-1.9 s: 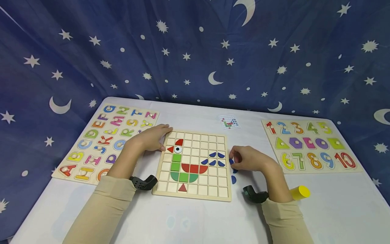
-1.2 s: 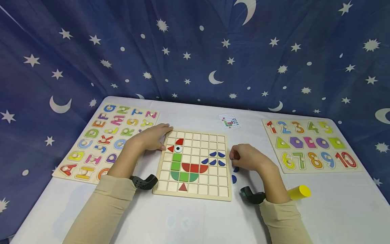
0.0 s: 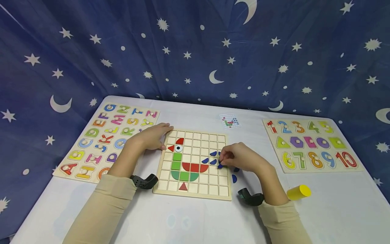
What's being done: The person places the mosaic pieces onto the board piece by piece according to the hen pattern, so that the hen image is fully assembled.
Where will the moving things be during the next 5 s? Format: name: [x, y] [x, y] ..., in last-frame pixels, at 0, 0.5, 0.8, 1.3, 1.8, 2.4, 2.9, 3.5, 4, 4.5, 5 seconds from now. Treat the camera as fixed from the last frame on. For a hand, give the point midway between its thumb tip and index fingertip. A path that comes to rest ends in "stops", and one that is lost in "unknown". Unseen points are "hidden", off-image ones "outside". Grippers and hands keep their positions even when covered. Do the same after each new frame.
blue half-circle mosaic piece: [221, 166] [214, 171] stops
blue half-circle mosaic piece: [236, 169] hidden hidden hidden hidden [236, 167] [235, 164] [234, 163] [225, 167] [221, 170] [222, 171]
right hand: [221, 163] [214, 168] [214, 169] [213, 172] [217, 169] [235, 169] [235, 166] [234, 165] [226, 169] [221, 175] [225, 173]

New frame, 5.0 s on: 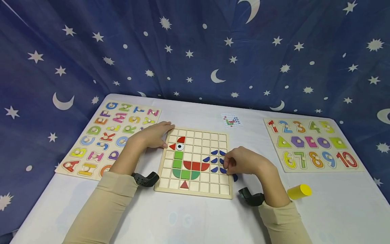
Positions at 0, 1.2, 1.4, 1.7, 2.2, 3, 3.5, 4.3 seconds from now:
blue half-circle mosaic piece: [235, 178] [237, 173] [236, 172] [235, 168] [234, 167] [234, 166] [234, 165] hidden
right hand: [226, 172] [238, 174] [237, 174] [236, 170] [233, 170] [234, 169] [234, 167] unknown

